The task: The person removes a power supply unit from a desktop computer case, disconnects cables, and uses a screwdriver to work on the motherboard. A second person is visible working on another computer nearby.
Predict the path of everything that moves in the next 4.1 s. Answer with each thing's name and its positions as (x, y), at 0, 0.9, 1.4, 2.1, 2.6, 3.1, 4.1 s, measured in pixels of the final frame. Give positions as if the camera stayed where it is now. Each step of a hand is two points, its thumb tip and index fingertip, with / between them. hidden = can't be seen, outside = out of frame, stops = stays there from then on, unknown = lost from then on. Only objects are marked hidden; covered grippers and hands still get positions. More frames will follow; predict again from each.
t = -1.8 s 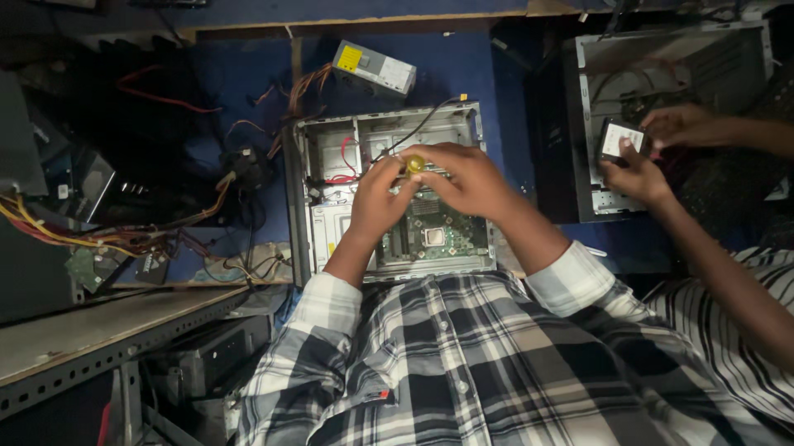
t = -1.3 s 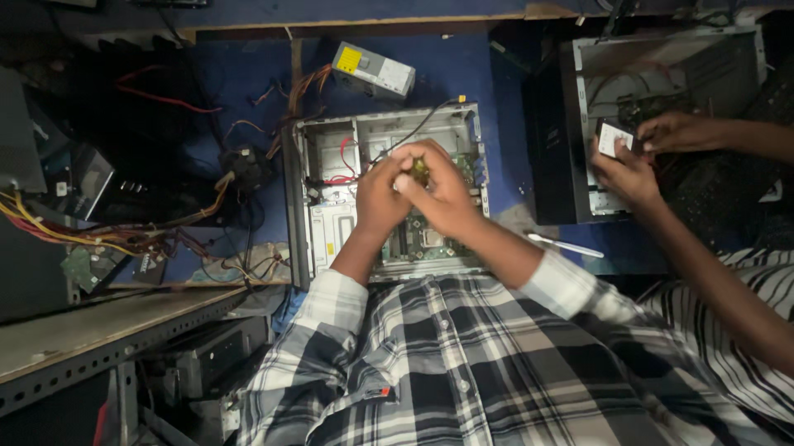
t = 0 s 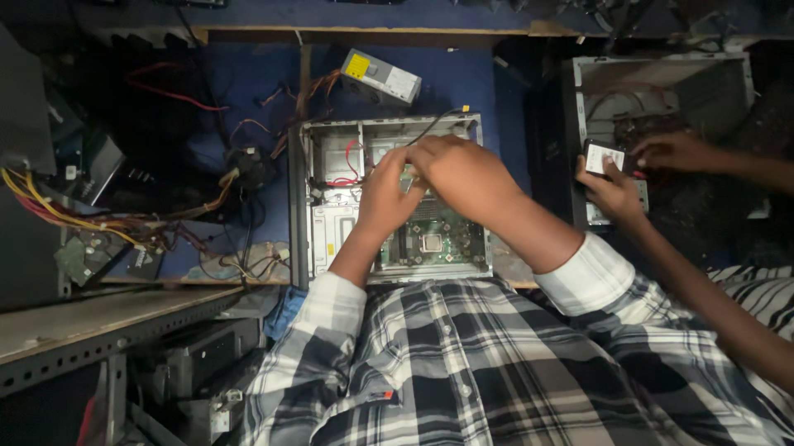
left hand: (421, 180)/(413, 154) (417, 182)/(414, 160) (425, 182)/(419, 169) (416, 184)/(406, 170) (414, 184)/(415, 163) stops
right hand: (419, 178)/(414, 155) (423, 183)/(408, 154) (406, 173)/(434, 162) (410, 191)/(409, 166) (418, 188)/(403, 156) (423, 185)/(400, 154) (414, 186)/(416, 161)

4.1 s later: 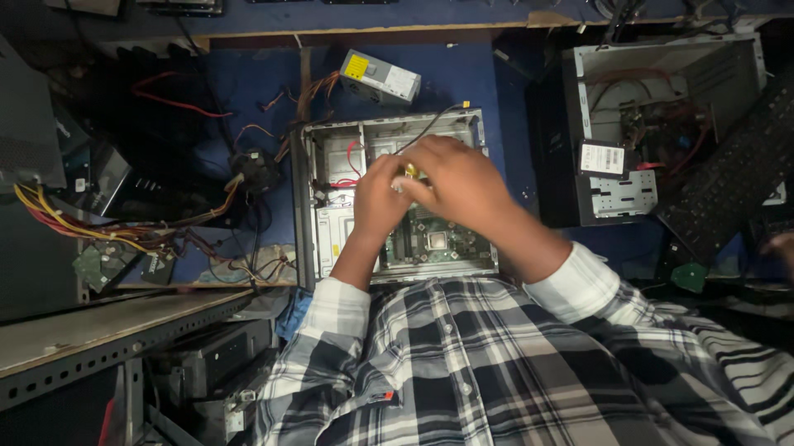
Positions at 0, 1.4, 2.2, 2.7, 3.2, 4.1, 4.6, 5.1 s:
yellow screwdriver: (411, 172) (391, 208) (336, 238) (336, 241) (332, 249) (353, 228) (361, 212) (319, 249)
left hand: (415, 185)/(410, 164) (393, 213)/(385, 199) (332, 242)/(314, 231) (322, 245)/(310, 241) (322, 251)/(312, 247) (361, 229)/(351, 221) (371, 212)/(363, 206) (315, 253)/(296, 258)
right hand: (405, 187)/(407, 161) (427, 219)/(432, 184) (506, 185)/(508, 179) (517, 231)/(518, 227) (521, 198)/(522, 201) (503, 173)/(500, 165) (484, 167)/(494, 145) (489, 240)/(498, 240)

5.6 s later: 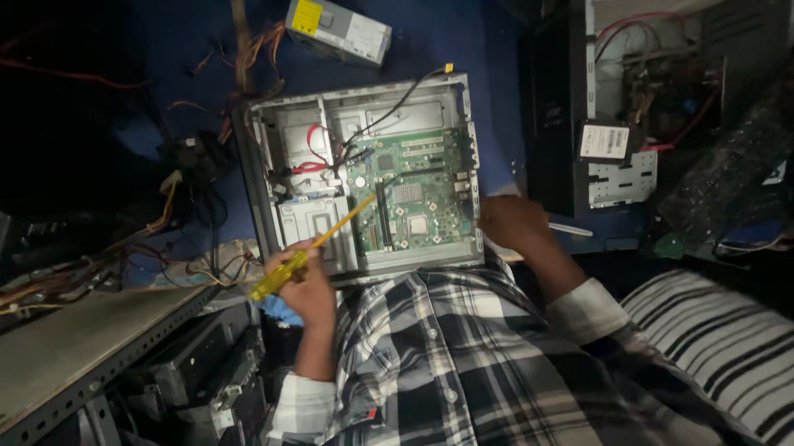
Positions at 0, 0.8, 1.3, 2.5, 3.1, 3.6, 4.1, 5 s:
yellow screwdriver: (310, 249) (471, 135) (478, 126) (486, 131) hidden hidden (459, 113) (476, 114)
left hand: (314, 248)/(293, 249) (455, 145)/(461, 130) (461, 141)/(467, 123) (471, 140)/(476, 124) (476, 140)/(473, 130) (477, 122)/(474, 86) (468, 116)/(467, 93) (477, 121)/(480, 95)
right hand: (471, 219)/(486, 216) (463, 152)/(472, 118) (470, 145)/(482, 114) (462, 125)/(474, 128) (461, 119)/(486, 139) (472, 112)/(483, 98) (462, 105)/(489, 98) (482, 125)/(476, 101)

